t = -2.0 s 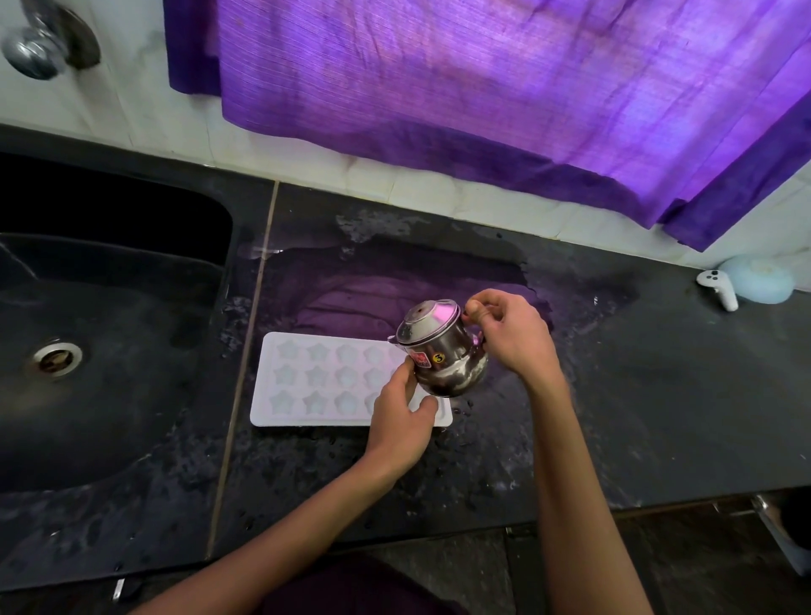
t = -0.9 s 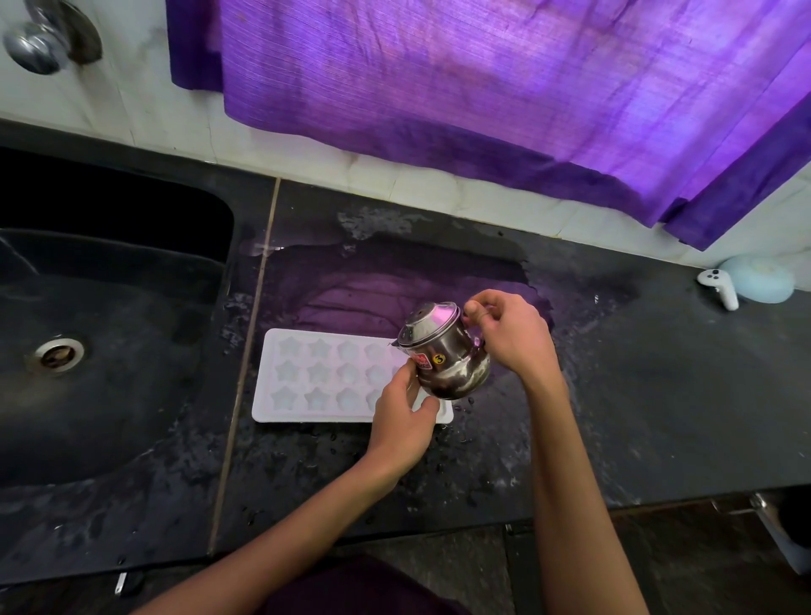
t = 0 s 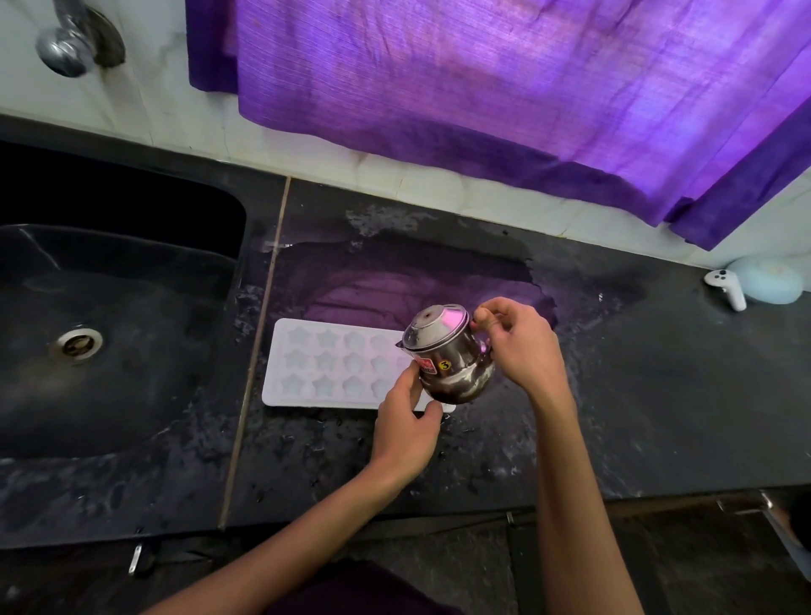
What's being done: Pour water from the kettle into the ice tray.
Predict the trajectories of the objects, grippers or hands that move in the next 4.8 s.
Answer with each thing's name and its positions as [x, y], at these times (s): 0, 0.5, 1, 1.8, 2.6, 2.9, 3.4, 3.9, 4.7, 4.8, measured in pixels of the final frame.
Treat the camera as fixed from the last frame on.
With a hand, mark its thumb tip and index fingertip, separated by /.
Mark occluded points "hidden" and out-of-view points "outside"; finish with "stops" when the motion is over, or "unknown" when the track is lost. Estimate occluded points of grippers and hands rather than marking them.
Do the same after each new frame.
small steel kettle with lid: [447, 354] [445, 362] [446, 362] [450, 360] [444, 390] [444, 391] [448, 393] [449, 379] [418, 331] [416, 329]
left hand: [436, 400]/[430, 351] [435, 409]/[434, 362] [437, 410]/[436, 365] [439, 407]/[434, 358] [426, 430]/[426, 393] [426, 433]/[426, 396] [429, 433]/[430, 394] [428, 427]/[430, 379] [411, 386]/[398, 330] [411, 384]/[397, 328]
right hand: [477, 305]/[473, 317] [467, 311]/[463, 323] [468, 311]/[465, 321] [478, 311]/[473, 323] [468, 339]/[463, 349] [467, 339]/[462, 349] [473, 341]/[468, 351] [483, 335]/[474, 346] [444, 283]/[435, 290] [443, 281]/[433, 288]

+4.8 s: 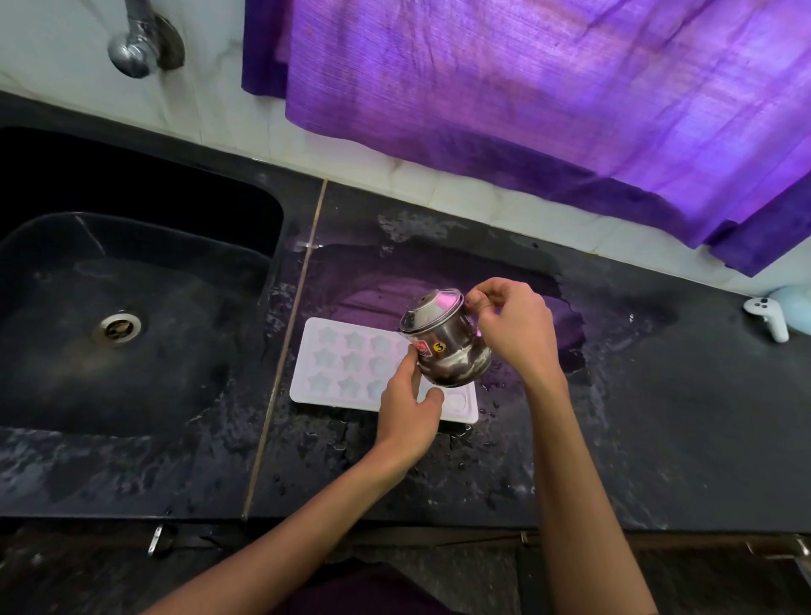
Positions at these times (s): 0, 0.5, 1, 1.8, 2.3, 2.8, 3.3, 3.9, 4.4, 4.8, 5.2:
small steel kettle with lid: [445, 337] [441, 337] [443, 338] [447, 338] [449, 358] [447, 365] [450, 363] [454, 367] [449, 392] stops
left hand: [436, 392]/[426, 335] [434, 390]/[425, 336] [434, 390]/[426, 337] [439, 395]/[426, 337] [438, 416]/[429, 359] [436, 420]/[435, 364] [442, 419]/[440, 364] [434, 420]/[430, 364] [429, 422]/[427, 394] [429, 413]/[427, 398] [431, 412]/[428, 398]
right hand: [475, 292]/[465, 297] [465, 289]/[456, 295] [465, 289]/[457, 295] [480, 293]/[469, 299] [475, 309]/[467, 316] [471, 311]/[463, 318] [472, 309]/[465, 315] [489, 322]/[479, 329] [475, 341]/[467, 348] [464, 341]/[457, 346] [465, 341]/[458, 347]

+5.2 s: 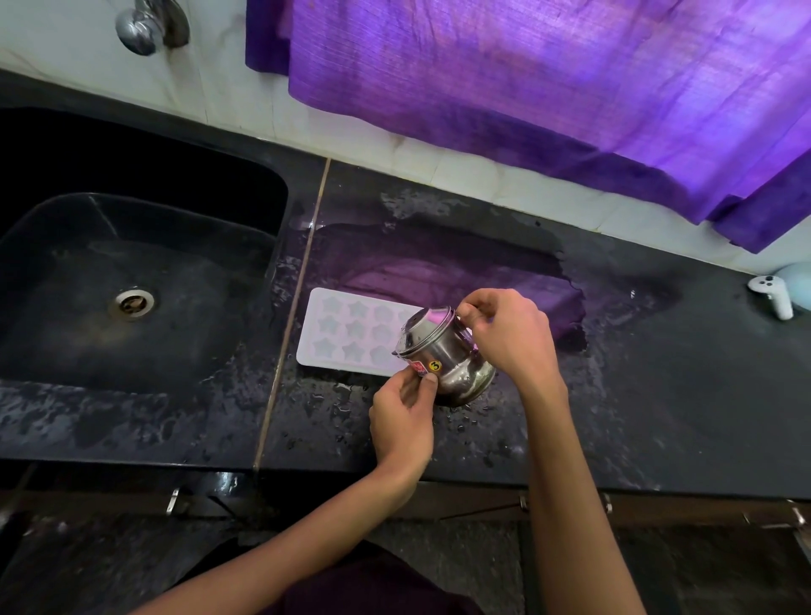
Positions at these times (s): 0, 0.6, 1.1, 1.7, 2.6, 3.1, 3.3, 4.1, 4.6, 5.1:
small steel kettle with lid: [444, 355] [443, 354] [444, 339] [426, 301] [420, 287] [420, 286] [421, 287] [419, 294] [412, 311] [415, 313]
left hand: [430, 372]/[428, 361] [429, 370]/[427, 357] [430, 354]/[427, 338] [417, 324]/[410, 301] [414, 312]/[411, 291] [414, 312]/[411, 292] [413, 313]/[410, 293] [421, 319]/[407, 300] [415, 331]/[405, 316] [417, 332]/[405, 319]
right hand: [463, 304]/[456, 310] [461, 301]/[455, 306] [477, 289]/[468, 299] [450, 249]/[442, 258] [431, 237]/[428, 244] [431, 238]/[427, 243] [431, 238]/[428, 243] [446, 250]/[438, 257] [427, 261]/[424, 268] [427, 264]/[426, 270]

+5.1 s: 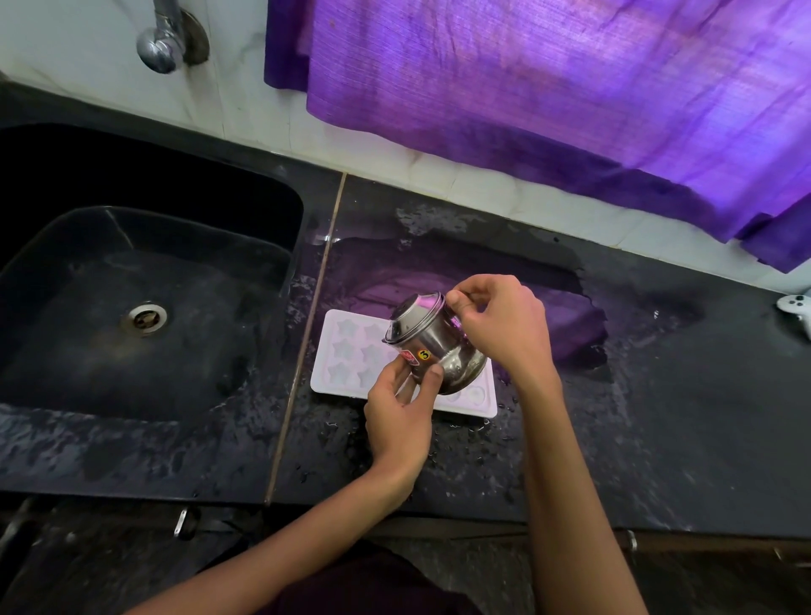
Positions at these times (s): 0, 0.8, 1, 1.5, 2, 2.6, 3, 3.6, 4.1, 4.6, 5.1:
small steel kettle with lid: [436, 342] [436, 345] [437, 343] [442, 346] [440, 371] [433, 383] [434, 382] [439, 382] [442, 376] [438, 371] [425, 324]
left hand: [437, 363]/[425, 348] [436, 365]/[424, 349] [438, 364]/[424, 347] [441, 370]/[422, 346] [445, 385]/[423, 376] [438, 394]/[418, 393] [440, 392]/[418, 389] [445, 390]/[422, 390] [446, 385]/[423, 385] [446, 383]/[420, 374] [419, 349]/[401, 331]
right hand: [449, 291]/[448, 296] [448, 291]/[447, 295] [452, 291]/[450, 296] [470, 296]/[463, 302] [466, 322]/[461, 329] [449, 328]/[447, 334] [450, 325]/[448, 331] [454, 323]/[451, 329] [456, 318]/[454, 324] [463, 315]/[459, 323] [451, 268]/[446, 276]

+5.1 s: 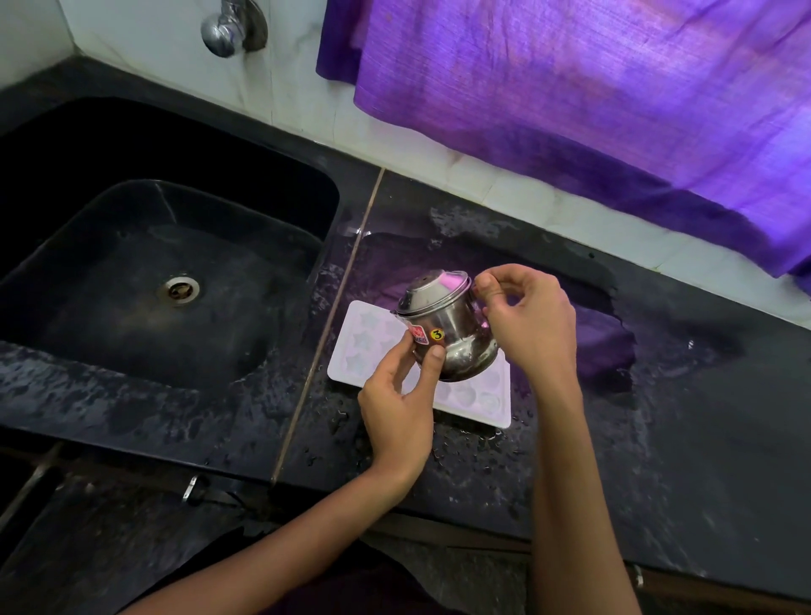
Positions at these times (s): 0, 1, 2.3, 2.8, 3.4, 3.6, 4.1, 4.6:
small steel kettle with lid: [447, 325] [434, 303] [431, 307] [422, 325] [421, 327] [423, 327] [424, 329] [424, 355]
left hand: [439, 348]/[422, 329] [426, 320]/[416, 308] [418, 332]/[408, 315] [411, 349]/[405, 336] [410, 349]/[401, 337] [411, 350]/[402, 339] [412, 351]/[402, 332] [410, 377]/[400, 361]
right hand: [480, 271]/[475, 279] [441, 245]/[440, 253] [454, 258]/[452, 265] [429, 267]/[430, 275] [430, 268]/[430, 274] [432, 269]/[432, 274] [449, 275]/[448, 284] [439, 294]/[441, 305]

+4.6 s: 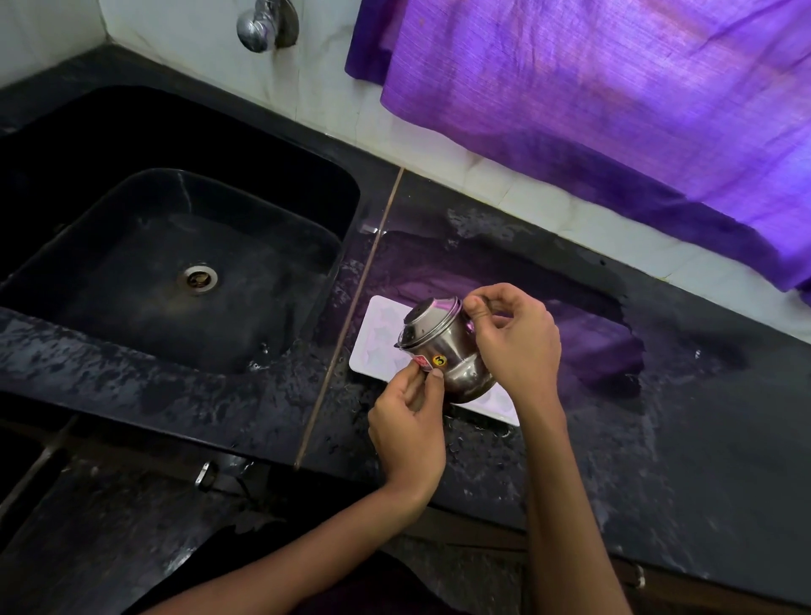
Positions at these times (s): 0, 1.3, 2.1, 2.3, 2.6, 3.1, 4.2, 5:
small steel kettle with lid: [449, 350] [441, 349] [447, 347] [456, 347] [466, 336] [462, 307] [431, 202] [428, 201]
left hand: [433, 371]/[423, 355] [427, 367]/[420, 357] [433, 363]/[423, 349] [437, 360]/[428, 344] [438, 349]/[430, 333] [436, 313]/[426, 289] [409, 209]/[399, 193] [391, 211]/[380, 201]
right hand: [467, 291]/[468, 302] [447, 288]/[451, 296] [467, 288]/[468, 297] [489, 296]/[486, 304] [513, 306]/[508, 306] [509, 294]/[505, 291] [461, 207]/[460, 197] [468, 233]/[472, 221]

